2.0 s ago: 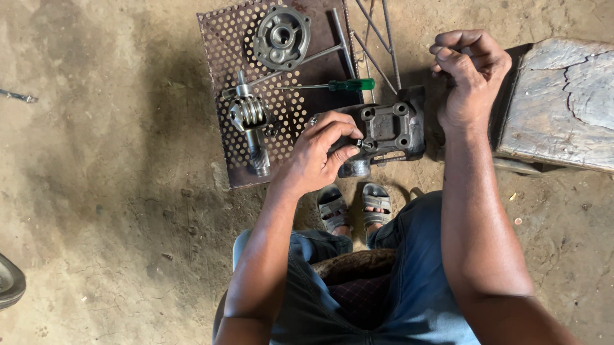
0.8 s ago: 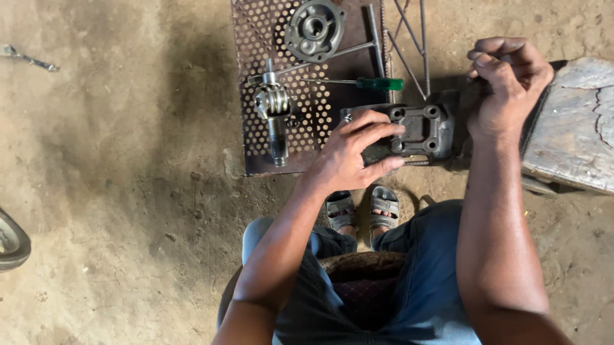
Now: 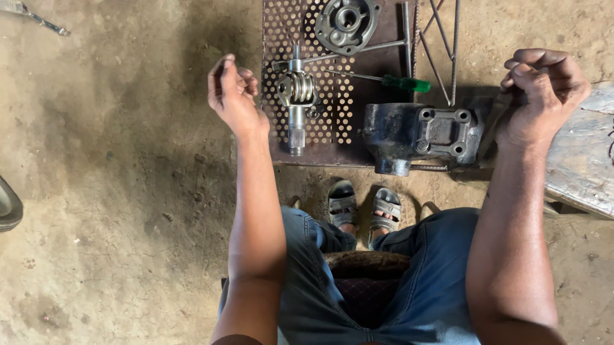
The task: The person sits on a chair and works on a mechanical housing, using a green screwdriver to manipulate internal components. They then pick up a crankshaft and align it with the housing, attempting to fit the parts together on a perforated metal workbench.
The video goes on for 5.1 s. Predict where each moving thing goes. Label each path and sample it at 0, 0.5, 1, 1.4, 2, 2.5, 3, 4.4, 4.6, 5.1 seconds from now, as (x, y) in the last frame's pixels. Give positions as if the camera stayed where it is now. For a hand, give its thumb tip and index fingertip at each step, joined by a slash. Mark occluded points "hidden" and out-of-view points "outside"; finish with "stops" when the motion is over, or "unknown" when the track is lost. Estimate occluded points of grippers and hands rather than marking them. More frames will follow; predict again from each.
steel splined shaft with roller (crankshaft): (296, 100) (296, 100) (296, 100) (311, 86) (251, 106) (301, 90) (308, 89) stops
left hand: (227, 64)/(229, 60) (250, 64)/(246, 58) (298, 76)/(274, 62) (333, 88)/(298, 73) (252, 83)/(241, 73) (321, 95)/(297, 69) (324, 96)/(294, 66) (279, 73)/(273, 69) (278, 73)/(270, 71) (291, 61)/(285, 50)
right hand: (527, 67)/(525, 63) (522, 73)/(523, 66) (540, 72)/(539, 64) (530, 80)/(530, 76) (524, 79)/(525, 71) (521, 79)/(523, 66) (524, 72)/(523, 64) (436, 174)/(427, 152) (437, 167)/(432, 147) (432, 156)/(431, 135)

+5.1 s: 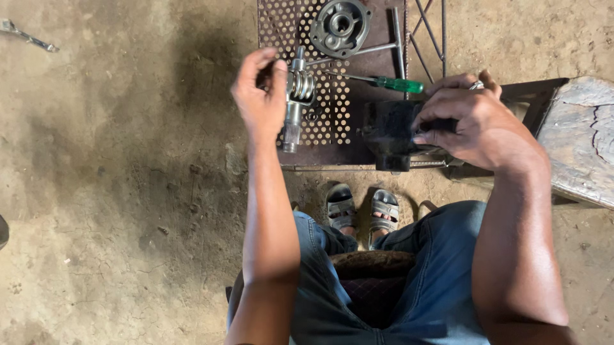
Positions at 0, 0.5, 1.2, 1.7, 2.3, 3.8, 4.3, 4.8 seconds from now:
short hex bolt: (419, 135) (426, 95) (394, 105) (481, 63) (497, 61) hidden hidden hidden
left hand: (281, 62)/(275, 53) (414, 122)/(409, 97) (389, 110)/(386, 82) (330, 97)/(332, 84) (328, 105)/(329, 92) (283, 92)/(278, 87) (282, 92)/(284, 83) (278, 86)/(278, 76)
right hand: (421, 147)/(418, 127) (423, 104)/(423, 82) (404, 117)/(392, 100) (485, 64)/(485, 54) (501, 66)/(500, 51) (541, 59)/(537, 48) (535, 59)/(531, 47) (532, 55)/(529, 45)

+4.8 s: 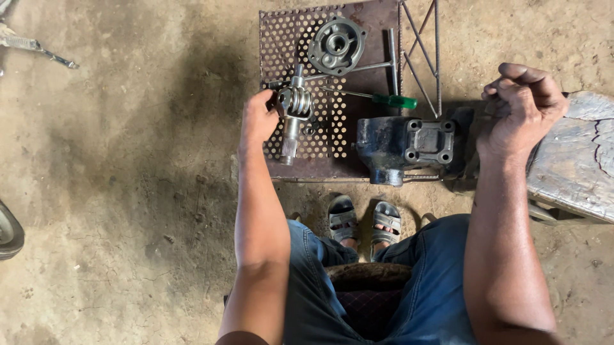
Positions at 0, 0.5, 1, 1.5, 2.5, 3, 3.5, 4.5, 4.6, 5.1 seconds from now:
short hex bolt: hidden hidden (348, 122) (347, 128) (354, 115) (395, 104) (462, 131) (452, 132) stops
short hex bolt: hidden hidden hidden hidden (337, 105) (370, 104) (408, 120) (420, 128) stops
left hand: (276, 107)/(276, 97) (270, 99)/(270, 93) (271, 102)/(274, 88) (274, 115)/(278, 104) (333, 104)/(338, 92) (368, 111)/(369, 97) (407, 127)/(410, 113) (417, 132)/(418, 119) (417, 132)/(418, 120) (419, 134)/(422, 123)
right hand: (513, 83)/(508, 74) (435, 107)/(417, 117) (356, 121)/(350, 108) (355, 128)/(348, 115) (366, 123)/(363, 109) (414, 104)/(409, 89) (472, 129)/(472, 119) (460, 140)/(459, 125) stops

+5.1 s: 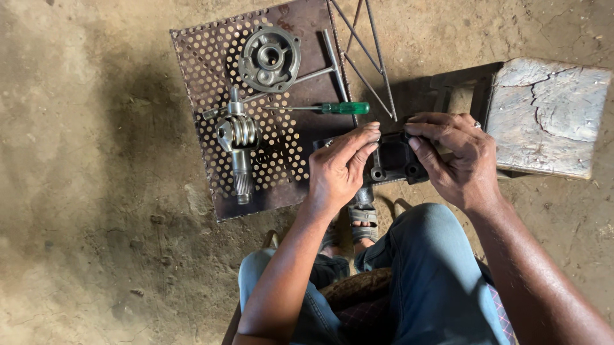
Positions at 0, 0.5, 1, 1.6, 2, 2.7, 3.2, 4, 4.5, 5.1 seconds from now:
left hand: (375, 143)/(375, 131) (378, 153)/(367, 122) (379, 151)/(368, 133) (379, 147)/(373, 134) stops

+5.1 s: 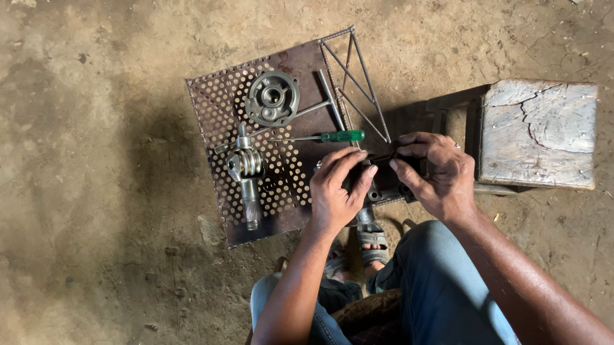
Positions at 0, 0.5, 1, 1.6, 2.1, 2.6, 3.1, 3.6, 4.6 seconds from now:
left hand: (373, 168)/(363, 155) (372, 168)/(360, 158) (373, 165)/(360, 156) (373, 159)/(360, 149) (371, 159)/(364, 148) (374, 159)/(372, 144) (374, 158)/(363, 147) (370, 159)/(369, 145) (368, 158)/(370, 146)
right hand: (395, 166)/(402, 152) (398, 165)/(401, 150) (398, 162)/(400, 146) (401, 156)/(401, 140) (400, 156)/(400, 137) (396, 155)/(406, 141) (398, 154)/(401, 139) (402, 156)/(402, 137) (398, 153)/(404, 142)

